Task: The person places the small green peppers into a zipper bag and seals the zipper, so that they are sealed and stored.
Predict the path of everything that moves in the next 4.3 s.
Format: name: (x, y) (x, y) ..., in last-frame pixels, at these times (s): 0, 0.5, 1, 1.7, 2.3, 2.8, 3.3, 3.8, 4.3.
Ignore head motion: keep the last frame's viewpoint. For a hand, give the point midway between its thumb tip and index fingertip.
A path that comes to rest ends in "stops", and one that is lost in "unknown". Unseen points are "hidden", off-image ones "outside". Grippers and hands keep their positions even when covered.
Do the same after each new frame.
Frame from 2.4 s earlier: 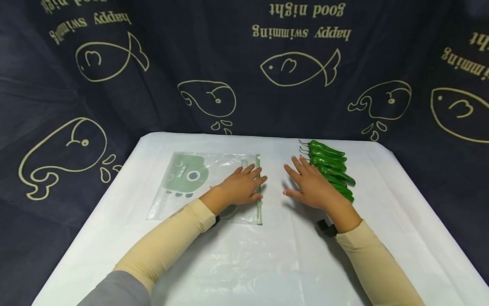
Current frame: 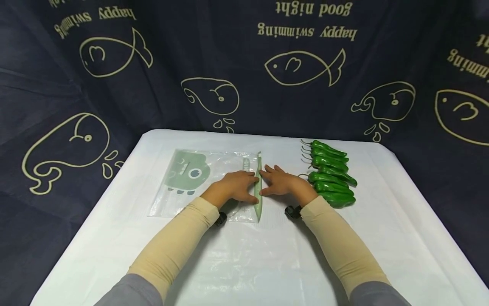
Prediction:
left hand: (259, 190) (259, 191) (260, 194) (259, 196) (259, 197) (260, 189) (255, 184) (248, 181) (242, 178)

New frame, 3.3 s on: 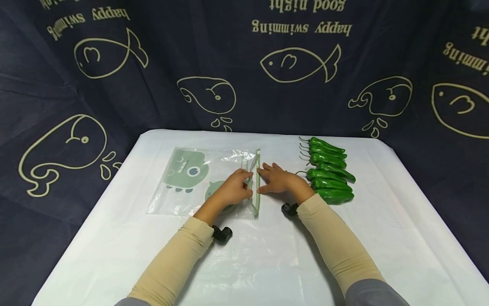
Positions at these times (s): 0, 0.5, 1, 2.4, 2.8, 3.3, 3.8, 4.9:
left hand: (253, 183) (246, 180) (240, 177) (228, 166) (233, 168) (233, 169) (231, 167) (239, 181)

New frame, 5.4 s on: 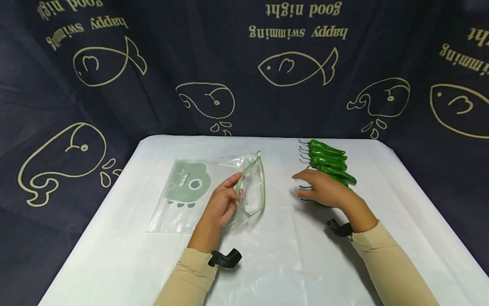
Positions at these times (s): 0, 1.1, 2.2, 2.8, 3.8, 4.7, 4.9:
small green pepper: hidden (331, 200) (325, 203) (318, 200) (302, 197) (281, 201) (277, 200)
right hand: (296, 187) (333, 202) (326, 205) (320, 202) (302, 199) (281, 203) (277, 203)

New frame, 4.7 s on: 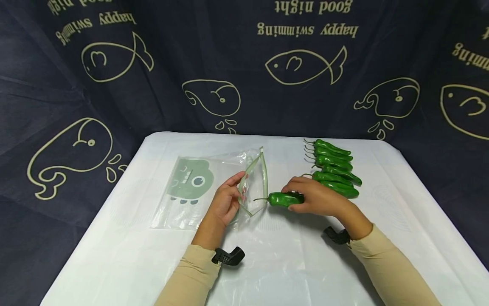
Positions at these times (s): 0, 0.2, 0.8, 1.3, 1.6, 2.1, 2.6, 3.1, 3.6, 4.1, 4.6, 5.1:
small green pepper: (287, 200) (283, 200) (272, 202) (266, 205) (264, 205) (261, 206) (259, 208) (257, 208) (257, 208) (256, 209) (253, 209) (251, 209)
right hand: (286, 203) (282, 202) (272, 205) (266, 208) (265, 208) (263, 209) (264, 208) (264, 207) (266, 210) (266, 212) (260, 210) (256, 209)

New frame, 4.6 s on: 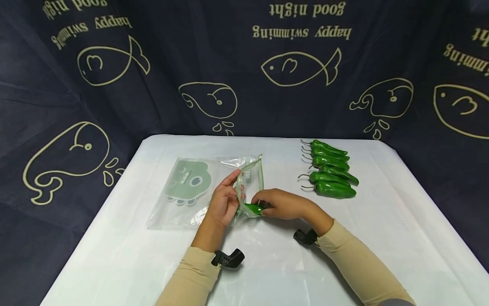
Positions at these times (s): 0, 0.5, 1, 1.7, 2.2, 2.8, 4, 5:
small green pepper: (251, 210) (249, 210) (247, 211) (242, 213) stops
right hand: (257, 211) (254, 210) (254, 211) (254, 213) (256, 208) (298, 186) (337, 189) (331, 194)

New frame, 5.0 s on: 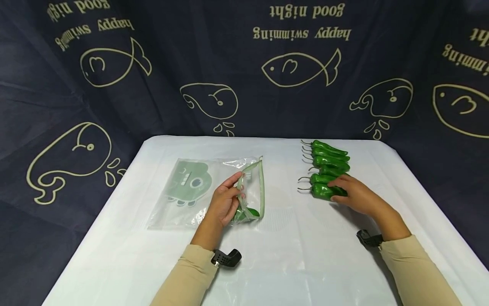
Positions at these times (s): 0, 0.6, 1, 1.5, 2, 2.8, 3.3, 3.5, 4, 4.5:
small green pepper: (331, 192) (321, 196) (317, 196) (314, 194) (302, 194) (278, 200) (269, 202) (266, 202) (262, 203) (259, 203)
right hand: (332, 193) (323, 198) (319, 199) (316, 197) (304, 197) (279, 203) (270, 204) (267, 205) (263, 205) (261, 205)

